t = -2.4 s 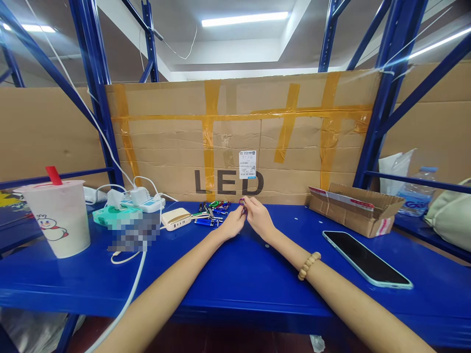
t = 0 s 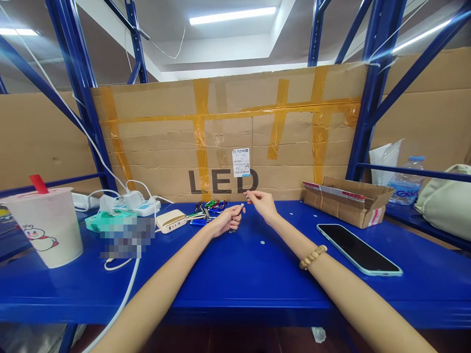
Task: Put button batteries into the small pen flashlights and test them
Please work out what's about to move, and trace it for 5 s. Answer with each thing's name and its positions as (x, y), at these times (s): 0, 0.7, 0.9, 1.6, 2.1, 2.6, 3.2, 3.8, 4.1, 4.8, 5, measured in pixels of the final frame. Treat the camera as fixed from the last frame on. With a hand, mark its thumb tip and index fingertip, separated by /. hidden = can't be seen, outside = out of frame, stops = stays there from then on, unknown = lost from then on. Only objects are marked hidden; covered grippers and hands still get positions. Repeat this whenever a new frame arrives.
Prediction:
purple pen flashlight: (241, 208) (243, 219) (244, 222) (241, 215) (238, 213) (241, 217) (241, 231) (264, 215) hidden hidden hidden
left hand: (244, 205)/(243, 212) (244, 220)/(251, 217) (245, 223)/(249, 223) (242, 213)/(244, 216) (244, 212)/(245, 214) (244, 214)/(242, 220) (217, 199)/(221, 202) (221, 204)/(218, 204) (222, 204)/(219, 205) (213, 209)/(207, 210) (217, 214)/(211, 209)
right hand: (246, 191)/(243, 194) (265, 214)/(262, 211) (262, 212)/(261, 210) (245, 209)/(251, 219) (247, 200)/(251, 212) (247, 224)/(245, 223) (240, 235)/(237, 229) (259, 211)/(263, 206) (267, 213)/(267, 213) (258, 226)/(256, 226) (269, 217)/(263, 217)

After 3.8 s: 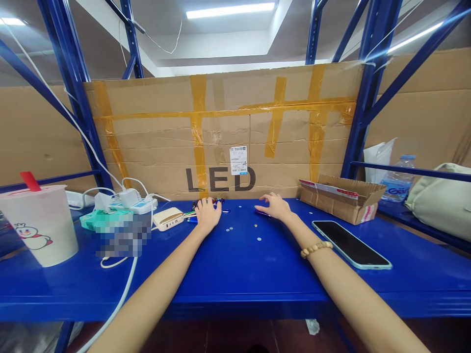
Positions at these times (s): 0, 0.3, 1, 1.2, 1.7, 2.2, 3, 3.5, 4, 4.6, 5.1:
purple pen flashlight: (261, 212) hidden hidden hidden hidden (275, 212) stops
left hand: (218, 201)/(215, 202) (219, 202)/(216, 203) (211, 207)/(205, 208) (215, 212)/(209, 207) (219, 211)/(221, 207) (219, 212)/(221, 212) (232, 196)/(231, 200) (232, 200)/(233, 197) (230, 198)/(232, 199) (230, 198)/(231, 201) (231, 199)/(232, 206)
right hand: (256, 208)/(260, 203) (264, 210)/(264, 210) (255, 223)/(253, 223) (266, 214)/(260, 215) (260, 205)/(255, 204) (253, 210)/(248, 209) (233, 214)/(228, 207) (237, 200)/(230, 205) (233, 212)/(231, 210) (232, 210)/(229, 209) (236, 203)/(233, 203)

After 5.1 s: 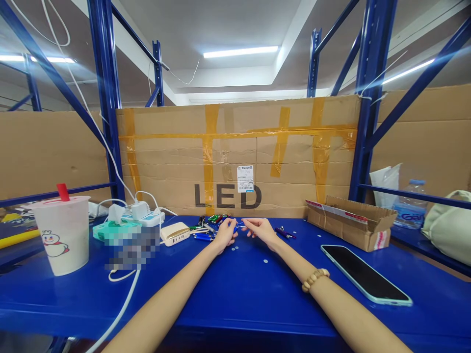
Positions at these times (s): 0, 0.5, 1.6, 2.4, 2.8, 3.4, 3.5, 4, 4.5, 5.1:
left hand: (237, 217)/(238, 224) (239, 218)/(232, 228) (232, 213)/(234, 221) (238, 213)/(242, 218) (239, 213)/(241, 216) (239, 214)/(237, 223) (239, 214)/(236, 225) (240, 220)/(233, 231) stops
right hand: (242, 220)/(239, 220) (236, 231)/(234, 226) (238, 225)/(234, 220) (237, 220)/(235, 227) (237, 227)/(235, 225) (240, 229)/(242, 228) (239, 232)/(242, 230) (237, 231)/(241, 230) (235, 229)/(230, 229) (238, 229)/(230, 231)

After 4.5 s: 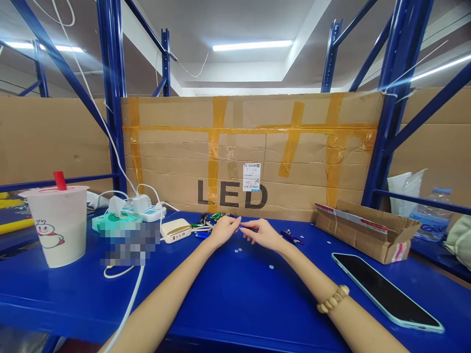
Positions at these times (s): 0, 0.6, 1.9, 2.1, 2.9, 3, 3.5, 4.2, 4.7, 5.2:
left hand: (243, 217)/(235, 233) (241, 218)/(236, 234) (239, 223)/(236, 233) (240, 225)/(235, 235) (240, 229)/(242, 234) (241, 230)/(243, 233) (243, 225)/(244, 228) (242, 225)/(244, 228) (240, 219)/(240, 227) (239, 218)/(240, 224)
right hand: (240, 230)/(234, 229) (242, 229)/(233, 231) (239, 234)/(242, 242) (237, 235)/(240, 242) (246, 228)/(244, 237) (246, 227)/(246, 237) (243, 219)/(239, 226) (246, 217)/(245, 230) (240, 229)/(236, 222) (243, 226)/(238, 231)

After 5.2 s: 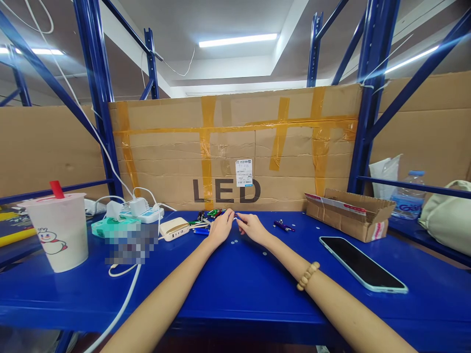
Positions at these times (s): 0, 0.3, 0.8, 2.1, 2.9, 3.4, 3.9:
right hand: (237, 220)/(233, 225) (238, 219)/(234, 220) (241, 218)/(241, 227) (238, 212)/(238, 221) (241, 210)/(241, 218) stops

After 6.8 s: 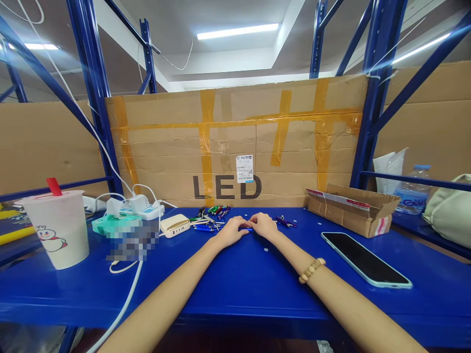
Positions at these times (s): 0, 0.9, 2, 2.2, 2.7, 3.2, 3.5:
blue pen flashlight: (247, 227) (259, 222) hidden hidden hidden (278, 226) (278, 226)
purple pen flashlight: hidden hidden hidden (225, 221) (227, 221) (237, 224) (239, 224)
left hand: (248, 232)/(252, 229) (215, 211)/(216, 209) (226, 211)/(225, 213) (226, 219)/(222, 219) (223, 222)/(221, 214) (231, 225)/(234, 222) (232, 222)/(231, 221)
right hand: (250, 223)/(248, 225) (259, 221)/(256, 221) (254, 225)/(250, 224) (254, 223)/(249, 223) (253, 220)/(247, 219) (247, 219)/(244, 217) (239, 227)/(237, 225)

